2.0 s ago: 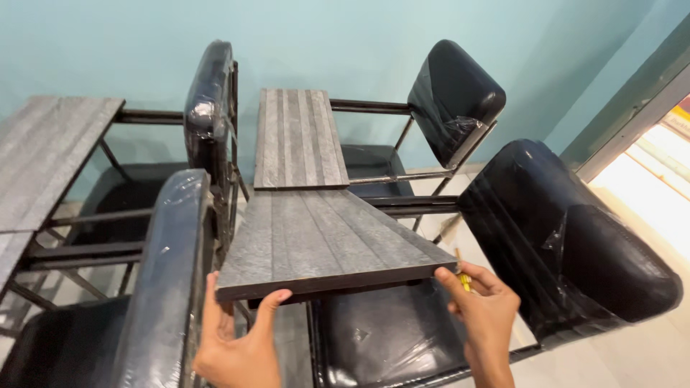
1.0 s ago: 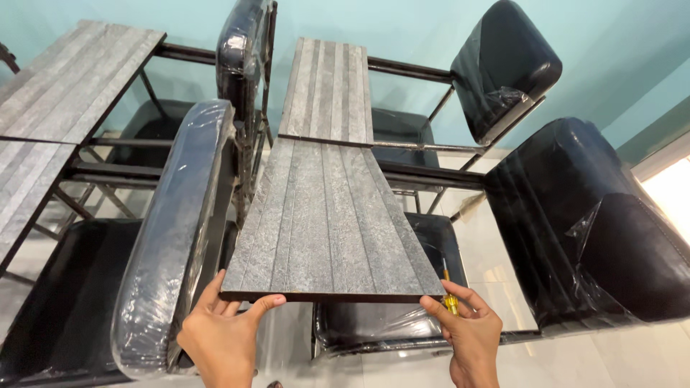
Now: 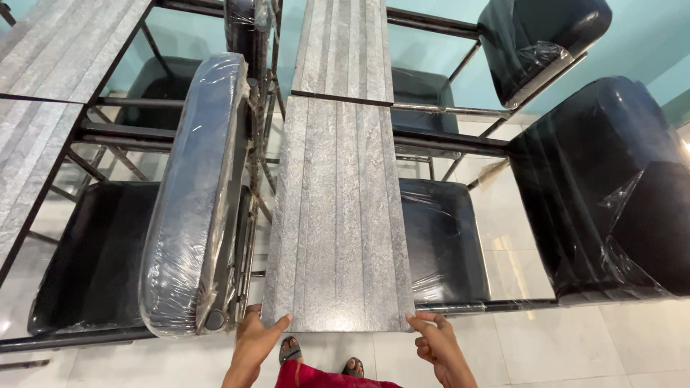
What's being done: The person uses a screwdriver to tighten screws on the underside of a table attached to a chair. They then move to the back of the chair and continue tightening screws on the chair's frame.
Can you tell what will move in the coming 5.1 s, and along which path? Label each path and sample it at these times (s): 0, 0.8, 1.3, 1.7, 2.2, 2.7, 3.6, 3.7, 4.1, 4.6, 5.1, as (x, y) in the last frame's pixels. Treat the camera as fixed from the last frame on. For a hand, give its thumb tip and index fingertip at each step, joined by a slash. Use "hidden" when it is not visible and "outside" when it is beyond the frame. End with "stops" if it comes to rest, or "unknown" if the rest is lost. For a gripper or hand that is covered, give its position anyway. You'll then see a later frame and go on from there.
yellow-handled screwdriver: hidden hidden (419, 314) (391, 275) (392, 279) (391, 275) (392, 280) (390, 289) (440, 275) (540, 248) (687, 206)
grey wood-grain folding desk top: (340, 210) (338, 212) (337, 211) (358, 170) stops
left hand: (289, 317)/(262, 310) (287, 318)/(261, 302) (317, 304)/(305, 264) (336, 297)/(323, 259) (339, 293)/(326, 257) (339, 292)/(327, 259) (335, 293)/(325, 259) (333, 288)/(320, 256) (373, 239)/(359, 209) (415, 234)/(401, 198) (560, 192)/(545, 152)
right hand: (409, 316)/(417, 318) (406, 316)/(416, 320) (411, 315)/(406, 306) (389, 302)/(380, 291) (385, 298)/(382, 288) (386, 295)/(382, 289) (385, 296)/(382, 289) (382, 290)/(378, 284) (415, 270)/(410, 262) (466, 281)/(458, 273) (669, 229)/(672, 206)

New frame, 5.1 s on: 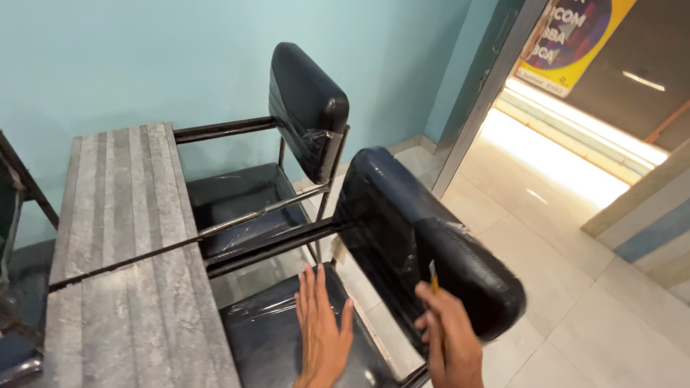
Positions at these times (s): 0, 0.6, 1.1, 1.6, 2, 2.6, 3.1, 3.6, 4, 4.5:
yellow-handled screwdriver: (434, 286) (467, 243) (489, 228) (483, 229) (465, 167) (465, 185) (475, 172) (450, 175) (434, 168) (407, 169)
left hand: (351, 301)/(319, 267) (446, 206)/(411, 185) (440, 200)/(406, 176) (426, 184)/(393, 156) (418, 177)/(393, 153) (420, 173)/(391, 157) (433, 169)/(394, 158) (420, 170)/(382, 154) (392, 166)/(363, 160) (393, 163)/(366, 157)
right hand: (434, 314)/(423, 292) (463, 250)/(455, 230) (482, 228)/(468, 215) (476, 230)/(466, 214) (458, 170)/(450, 158) (464, 190)/(450, 183) (480, 176)/(459, 161) (451, 178)/(438, 173) (435, 171)/(423, 165) (413, 171)/(400, 169)

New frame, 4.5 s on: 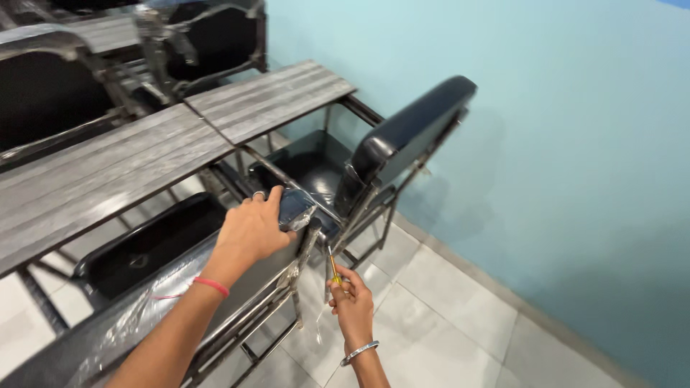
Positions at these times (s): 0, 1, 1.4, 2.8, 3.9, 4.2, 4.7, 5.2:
yellow-handled screwdriver: (335, 276) (349, 262) (340, 260) (353, 243) (338, 251) (338, 251) (340, 250) (339, 256)
left hand: (294, 234)/(274, 191) (299, 231)/(270, 196) (296, 229)/(259, 212) stops
right hand: (332, 284)/(333, 267) (347, 273)/(349, 256) (335, 270)/(341, 253) (353, 252)/(351, 246) (343, 255)/(339, 249) (343, 255)/(340, 248) (344, 255)/(340, 247) (346, 253)/(335, 257)

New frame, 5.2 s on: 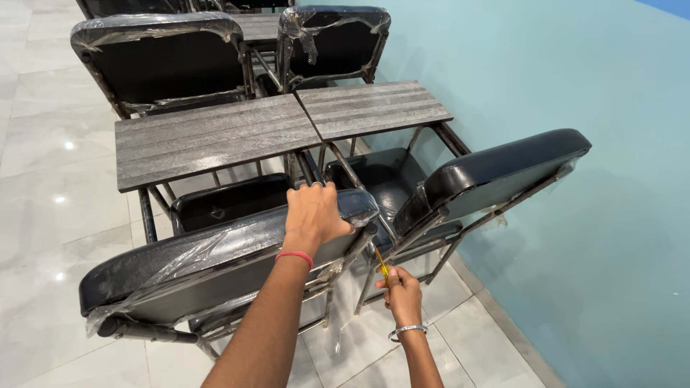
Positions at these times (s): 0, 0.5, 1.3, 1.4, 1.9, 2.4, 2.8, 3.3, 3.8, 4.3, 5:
right hand: (392, 269)/(380, 269) (389, 270)/(374, 270) (390, 264)/(377, 269) (390, 264)/(377, 269) (388, 265)/(373, 274) (391, 260)/(374, 268) (386, 259)/(366, 264) (381, 258)/(384, 271) (379, 259)/(382, 274) (379, 255)/(377, 274) (377, 262)/(379, 270)

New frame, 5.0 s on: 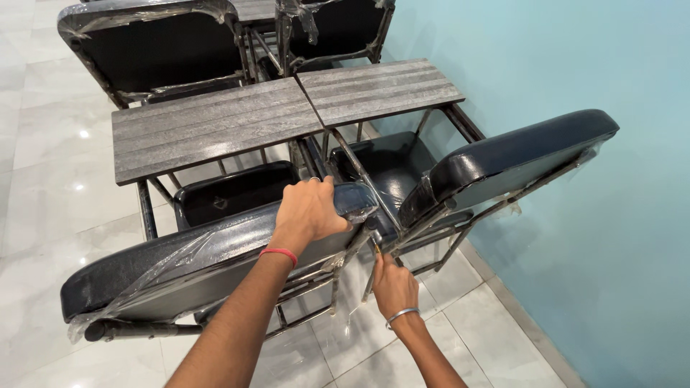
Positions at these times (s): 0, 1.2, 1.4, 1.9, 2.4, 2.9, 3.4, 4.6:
yellow-handled screwdriver: (378, 253) (375, 251) (377, 250) (376, 251) (366, 277) (371, 292) (354, 278) outside
left hand: (345, 225)/(324, 195) (346, 227)/(324, 198) (347, 227)/(324, 199) (347, 228)/(324, 199) (348, 228)/(324, 199) (347, 226)/(322, 204) (346, 229)/(328, 181) outside
right hand: (378, 259)/(381, 266) (381, 252)/(378, 266) (382, 249)/(379, 271) (381, 250)/(380, 269) (372, 274)/(374, 290) (377, 276)/(363, 290) (347, 275)/(349, 265) (139, 229)/(176, 226)

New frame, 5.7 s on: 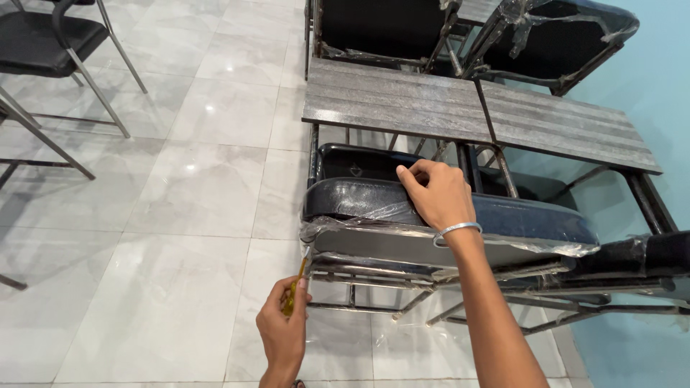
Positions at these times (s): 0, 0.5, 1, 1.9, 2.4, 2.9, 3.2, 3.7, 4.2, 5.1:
yellow-handled screwdriver: (293, 293) (286, 293) (288, 291) (289, 290) (276, 284) (287, 289) (287, 289) (294, 272) (299, 270) (303, 266)
left hand: (303, 282)/(305, 282) (295, 283)/(296, 276) (294, 281)/(298, 274) (296, 282)/(299, 274) (285, 279)/(286, 269) (296, 282)/(298, 275) (295, 283)/(297, 276) (293, 282)/(289, 279) (299, 282)/(290, 286) (302, 276)/(295, 289)

